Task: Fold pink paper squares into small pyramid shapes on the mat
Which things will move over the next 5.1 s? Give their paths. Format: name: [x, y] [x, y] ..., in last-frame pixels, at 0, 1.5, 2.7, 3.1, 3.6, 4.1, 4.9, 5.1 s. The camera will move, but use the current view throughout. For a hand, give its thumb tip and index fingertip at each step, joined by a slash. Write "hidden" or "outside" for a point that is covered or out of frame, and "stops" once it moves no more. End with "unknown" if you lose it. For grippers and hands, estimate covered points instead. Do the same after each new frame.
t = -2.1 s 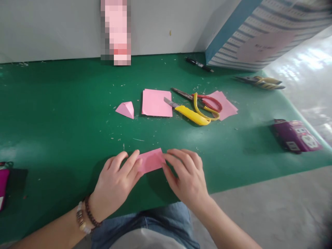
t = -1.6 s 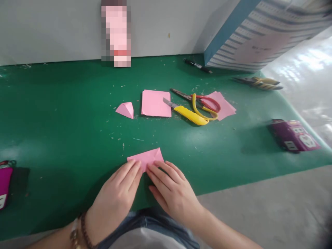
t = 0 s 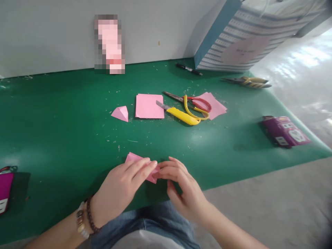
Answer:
left hand: [141, 175]/[155, 163] [128, 170]/[139, 161] [127, 171]/[137, 161] [126, 174]/[138, 161] [128, 174]/[137, 163] [129, 174]/[138, 165] [124, 172]/[139, 164] [125, 171]/[139, 166]
right hand: [172, 183]/[158, 177] [152, 155]/[148, 158] [151, 155]/[147, 156] [151, 155]/[147, 157] [145, 170]/[145, 172] [146, 168]/[147, 173] [162, 160]/[163, 164] [149, 167]/[151, 172]

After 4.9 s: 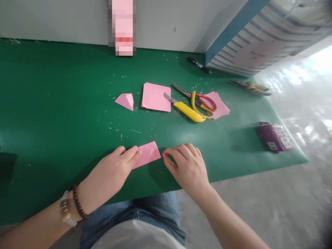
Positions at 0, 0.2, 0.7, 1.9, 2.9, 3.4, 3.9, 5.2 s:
creased pink origami paper sheet: [143, 156] [142, 156] [142, 153] [148, 157] [149, 155] [147, 150] [146, 147] [146, 147]
left hand: [125, 161]/[141, 155] [127, 160]/[141, 156] [133, 159]/[140, 156] [134, 160]/[151, 148] [131, 163]/[137, 161] [134, 168]/[142, 163] [136, 168]/[149, 160] [135, 166]/[147, 161]
right hand: [166, 153]/[166, 156] [152, 159]/[153, 163] [129, 169]/[131, 176] [161, 160]/[160, 148] [158, 170]/[152, 167] [157, 161]/[153, 161] [156, 155]/[152, 157] [154, 154]/[150, 156]

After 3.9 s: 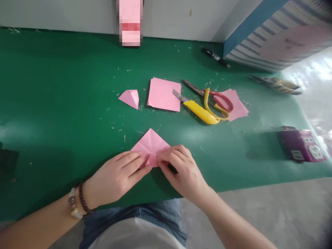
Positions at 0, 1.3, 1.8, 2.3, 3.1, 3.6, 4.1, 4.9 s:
left hand: [139, 172]/[153, 165] [138, 171]/[151, 165] [139, 172]/[150, 164] [140, 172]/[150, 165] [145, 162]/[149, 161] [148, 165]/[151, 157] [144, 161]/[150, 158] [147, 163]/[150, 160]
right hand: [161, 159]/[156, 161] [159, 159]/[154, 160] [157, 157]/[153, 158] [158, 158]/[153, 158] [153, 159]/[154, 157] [153, 159]/[154, 156] [152, 201]/[147, 187] [175, 180]/[173, 178]

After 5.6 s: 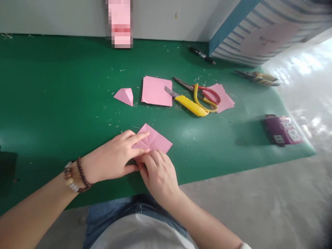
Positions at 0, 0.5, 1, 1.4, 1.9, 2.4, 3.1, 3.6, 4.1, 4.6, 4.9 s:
left hand: [136, 163]/[148, 151] [132, 144]/[141, 148] [136, 166]/[145, 158] [138, 177]/[146, 158] [140, 184]/[150, 164] [139, 184]/[151, 163] [140, 188]/[151, 164] [144, 197]/[150, 151] [139, 195]/[152, 163] [138, 194]/[147, 166] [137, 191]/[147, 166]
right hand: [141, 160]/[140, 164] [173, 149]/[160, 149] [164, 164]/[157, 165] [156, 152]/[151, 150] [154, 152]/[150, 152] [154, 151]/[149, 149] [154, 151]/[150, 149] [154, 156]/[155, 159] [163, 171]/[161, 173] [165, 177]/[159, 174] [173, 171]/[170, 169]

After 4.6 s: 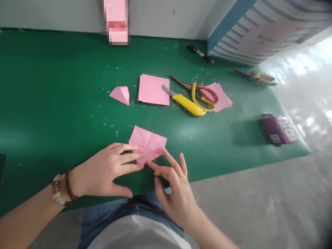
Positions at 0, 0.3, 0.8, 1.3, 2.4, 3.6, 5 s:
left hand: [133, 196]/[143, 167] [132, 193]/[143, 167] [133, 187]/[137, 170] [135, 184]/[141, 160] [137, 188]/[147, 164] [135, 192]/[145, 165] [137, 193]/[148, 154]
right hand: [161, 178]/[155, 175] [169, 171]/[166, 170] [180, 154]/[170, 143] [164, 156]/[157, 158] [150, 149]/[153, 150] [160, 187]/[156, 180] [155, 156]/[152, 158]

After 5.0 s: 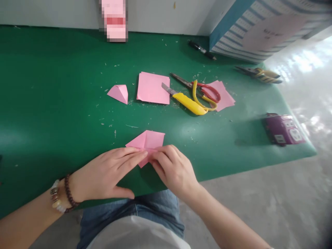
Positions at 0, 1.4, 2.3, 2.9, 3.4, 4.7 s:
left hand: [135, 195]/[147, 155] [137, 180]/[141, 161] [136, 184]/[147, 159] [135, 185]/[146, 166] [135, 184]/[146, 167] [135, 186]/[147, 163]
right hand: [153, 157]/[151, 159] [157, 157]/[153, 155] [152, 146]/[156, 151] [151, 147]/[154, 151] [159, 148]/[159, 148] [165, 174]/[159, 175]

